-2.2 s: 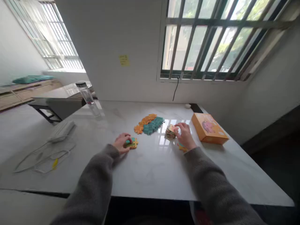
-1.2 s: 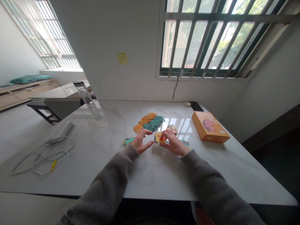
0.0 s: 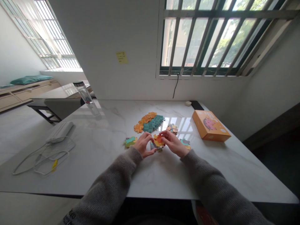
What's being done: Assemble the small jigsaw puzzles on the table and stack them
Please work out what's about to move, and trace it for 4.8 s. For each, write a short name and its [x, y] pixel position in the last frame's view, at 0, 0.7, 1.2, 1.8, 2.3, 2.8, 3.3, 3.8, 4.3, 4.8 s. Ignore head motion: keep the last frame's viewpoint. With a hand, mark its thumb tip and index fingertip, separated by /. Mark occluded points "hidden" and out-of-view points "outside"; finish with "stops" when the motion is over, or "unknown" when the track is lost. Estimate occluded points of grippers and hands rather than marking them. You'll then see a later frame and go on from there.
yellow and orange puzzle piece: [159, 140] [140, 138] [131, 142] [129, 141] [129, 141] hidden hidden hidden hidden hidden
grey, teal and orange puzzle piece: [158, 147] [158, 147] [156, 144] [156, 147] [156, 143] [136, 138] [132, 141] stops
cream and green puzzle piece: hidden hidden hidden hidden hidden [157, 146] [156, 147] [156, 148] [158, 153] [158, 153]
left hand: [155, 148]/[153, 143] [140, 144]/[140, 137] [129, 147]/[129, 142] [151, 153]/[153, 147] [154, 153]/[154, 145] [136, 142]/[138, 135] [134, 144]/[134, 140] [153, 152]/[154, 146] [152, 149]/[153, 148] [155, 157]/[155, 154]
right hand: [161, 137]/[160, 135] [162, 137]/[161, 132] [161, 150]/[157, 145] [161, 153]/[156, 146] [158, 138]/[158, 132] [161, 138]/[159, 129] [159, 153]/[155, 144] [159, 150]/[153, 143] [159, 145]/[159, 142] [163, 149]/[163, 150]

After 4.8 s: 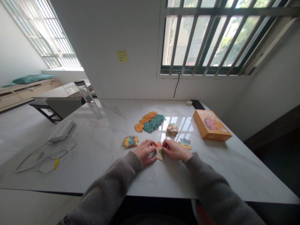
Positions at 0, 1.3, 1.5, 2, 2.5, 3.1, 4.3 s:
cream and green puzzle piece: [158, 153] [133, 141] stops
orange and red puzzle piece: [159, 144] [157, 148] [157, 147] [158, 147] [164, 146] [185, 142] [186, 142]
brown and orange puzzle piece: hidden hidden hidden hidden [172, 128] [172, 128] [158, 149]
left hand: [156, 157]/[155, 153] [129, 147]/[133, 141] [130, 146]/[133, 136] [156, 151]/[157, 144] [155, 153]/[156, 142] [151, 149]/[155, 144] [154, 154]/[154, 145]
right hand: [163, 149]/[164, 150] [161, 153]/[155, 141] [160, 152]/[155, 141] [159, 143]/[158, 140] [166, 152]/[165, 141] [186, 142]/[185, 138] [158, 158]/[154, 142]

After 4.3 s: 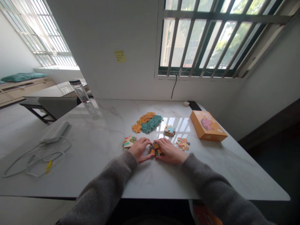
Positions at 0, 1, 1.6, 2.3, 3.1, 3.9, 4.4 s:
brown and orange puzzle piece: [156, 149] [157, 144] [155, 148] [132, 142] [128, 142] stops
blue puzzle piece with cream border: hidden hidden hidden [155, 150] [156, 146] [158, 145] [151, 139]
left hand: [152, 154]/[152, 146] [155, 154]/[156, 146] [154, 153]/[156, 146] [128, 146]/[130, 141] [146, 146]/[147, 142] [154, 141]/[155, 141] [148, 143]/[148, 137]
right hand: [156, 159]/[152, 143] [159, 140]/[162, 145] [157, 143]/[160, 148] [160, 153]/[156, 150] [162, 151]/[158, 145] [160, 142]/[160, 136] [162, 139]/[161, 133]

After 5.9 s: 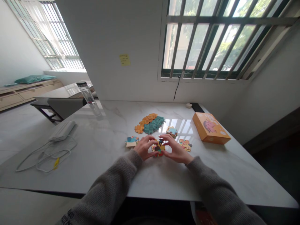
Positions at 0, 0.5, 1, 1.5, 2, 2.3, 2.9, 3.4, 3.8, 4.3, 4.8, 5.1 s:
yellow and dark teal puzzle piece: [160, 146] [161, 149] [161, 148] [177, 147] [186, 144] [186, 145] [186, 145] hidden hidden hidden hidden hidden
yellow and pink patterned puzzle piece: hidden hidden hidden [159, 150] [159, 150] [160, 147] [161, 150] [180, 144] [185, 144] stops
cream, teal and pink puzzle piece: hidden hidden hidden hidden hidden hidden hidden [159, 150] [159, 152] [163, 150] [162, 158] [164, 158]
left hand: [159, 151]/[158, 144] [157, 153]/[159, 149] [156, 152]/[157, 148] [157, 154]/[159, 144] [156, 156]/[158, 147] [160, 155]/[159, 146] [160, 156]/[160, 152] [159, 156]/[158, 144] [156, 155]/[158, 147] [161, 155]/[159, 151] [160, 163]/[165, 154] [156, 158]/[160, 155]
right hand: [162, 150]/[158, 138] [162, 144]/[162, 144] [163, 151]/[160, 143] [177, 151]/[175, 143] [186, 144]/[184, 141] [164, 148]/[163, 139] [164, 148]/[164, 141] [179, 148]/[179, 141] [188, 145]/[188, 143] [167, 147]/[165, 140] [164, 150]/[162, 141] [164, 149]/[163, 141]

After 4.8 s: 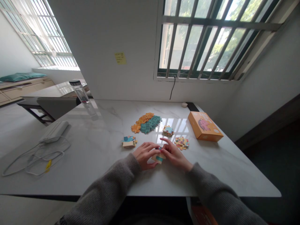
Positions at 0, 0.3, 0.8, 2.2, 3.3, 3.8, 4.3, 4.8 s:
cream, teal and pink puzzle piece: [159, 156] [161, 157] [147, 143] [130, 141] stops
light blue puzzle piece: [168, 129] [168, 129] [168, 129] [170, 129] [156, 147] [158, 143] [157, 146] [160, 147]
left hand: [157, 162]/[162, 152] [153, 156]/[157, 154] [144, 149]/[146, 142] [133, 139]/[136, 135] [153, 153]/[152, 147] [154, 151]/[155, 145] [156, 155]/[154, 149] [157, 156]/[157, 145]
right hand: [161, 149]/[159, 140] [161, 148]/[160, 139] [163, 146]/[162, 138] [169, 132]/[167, 124] [156, 156]/[154, 138] [160, 141]/[160, 139] [159, 145]/[158, 137] [162, 154]/[159, 144]

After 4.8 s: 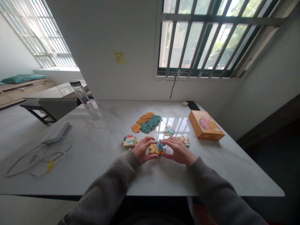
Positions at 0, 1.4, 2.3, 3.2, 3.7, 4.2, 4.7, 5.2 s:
light blue puzzle piece: [160, 146] [179, 141] [181, 141] [181, 141] [181, 141] hidden hidden hidden
yellow puzzle piece: [154, 149] [154, 149] [156, 149] [157, 149] [156, 148] [165, 143] [182, 142] [182, 142]
left hand: [157, 155]/[157, 144] [154, 153]/[156, 146] [153, 153]/[155, 145] [153, 155]/[155, 146] [154, 153]/[154, 143] [151, 156]/[154, 145] [151, 154]/[154, 144] [153, 154]/[155, 145]
right hand: [162, 153]/[160, 144] [177, 148]/[173, 140] [165, 147]/[162, 141] [173, 143]/[171, 135] [160, 153]/[159, 146] [168, 149]/[168, 142] [187, 145]/[185, 143] [161, 154]/[158, 145]

